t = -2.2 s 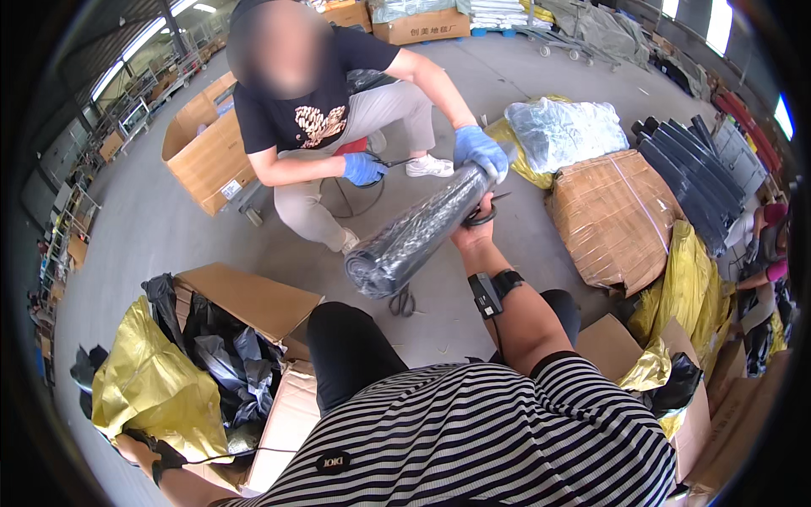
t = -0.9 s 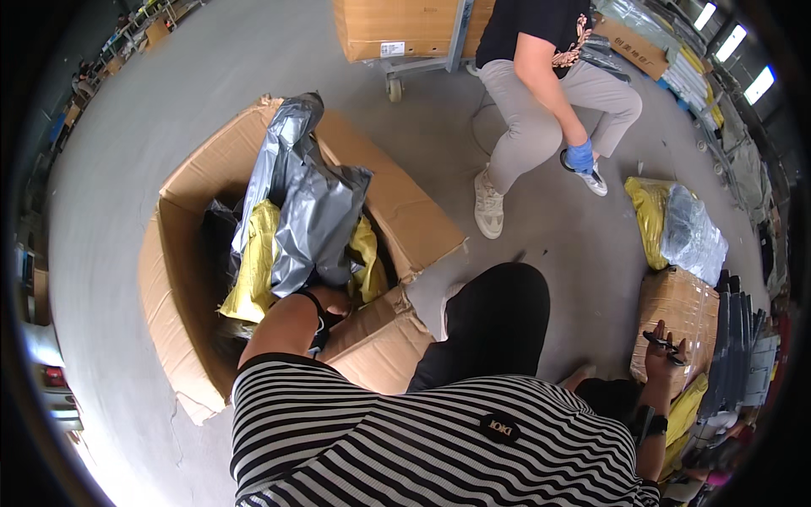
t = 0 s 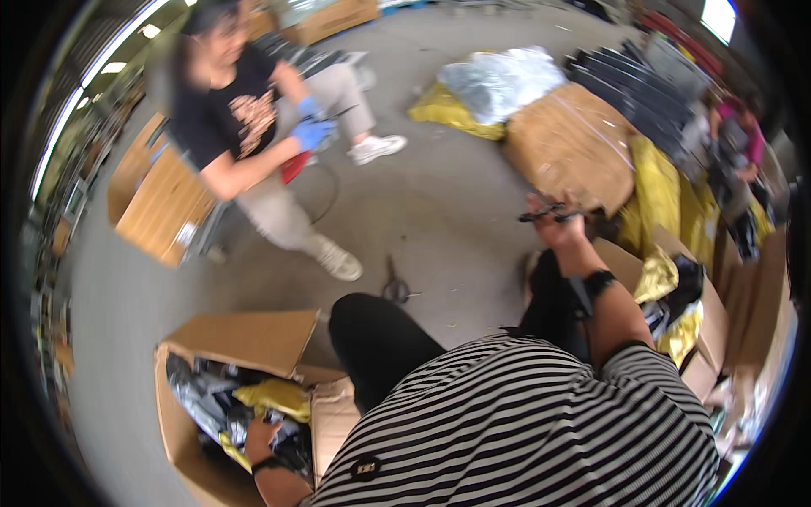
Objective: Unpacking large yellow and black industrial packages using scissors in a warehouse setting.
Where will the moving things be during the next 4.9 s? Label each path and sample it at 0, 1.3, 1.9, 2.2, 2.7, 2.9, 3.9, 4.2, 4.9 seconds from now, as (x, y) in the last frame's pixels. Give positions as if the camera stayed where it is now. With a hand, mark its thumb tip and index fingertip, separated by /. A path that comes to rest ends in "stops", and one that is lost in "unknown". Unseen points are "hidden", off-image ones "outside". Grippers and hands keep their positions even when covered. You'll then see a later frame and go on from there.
black scissors: (551, 212) (616, 245) (555, 219) (550, 220) (537, 219) (537, 221) (538, 222) (538, 224) (526, 223)
left hand: (280, 422)/(265, 417) (432, 318)/(422, 288) (347, 249)/(344, 245) (353, 253)/(350, 250) (334, 267)/(334, 264) (332, 270)/(332, 268) (341, 203)/(346, 198) (355, 213)/(357, 210) (367, 217)/(369, 214)
right hand: (567, 187)/(551, 194) (621, 229)/(616, 229) (555, 204)/(549, 204) (548, 204)/(545, 205) (533, 207)/(531, 208) (532, 208)/(530, 209) (533, 207)/(531, 210) (531, 211)/(531, 215) (518, 211)/(519, 215)

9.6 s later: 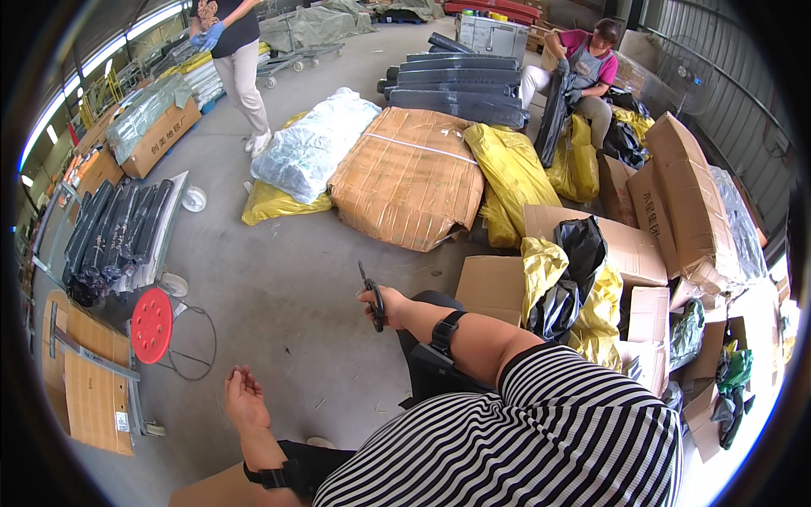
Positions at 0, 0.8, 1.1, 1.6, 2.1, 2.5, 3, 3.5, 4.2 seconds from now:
black scissors: (373, 299) (378, 299) (378, 299) (382, 295) (388, 292) (381, 294) (381, 294) (408, 288) (399, 283)
left hand: (234, 370)/(235, 365) (240, 373)/(240, 369) (240, 373)/(240, 368) (239, 373)/(239, 368) (244, 371)/(243, 368) (239, 372)/(238, 367) (231, 344)/(233, 334) (136, 422)/(129, 395) unknown
right hand: (359, 295)/(360, 293) (364, 295)/(366, 292) (364, 294)/(367, 293) (365, 286)/(371, 292) (373, 281)/(377, 286) (366, 282)/(370, 287) (367, 282)/(371, 287) (385, 274)/(390, 277) (383, 273)/(387, 274)

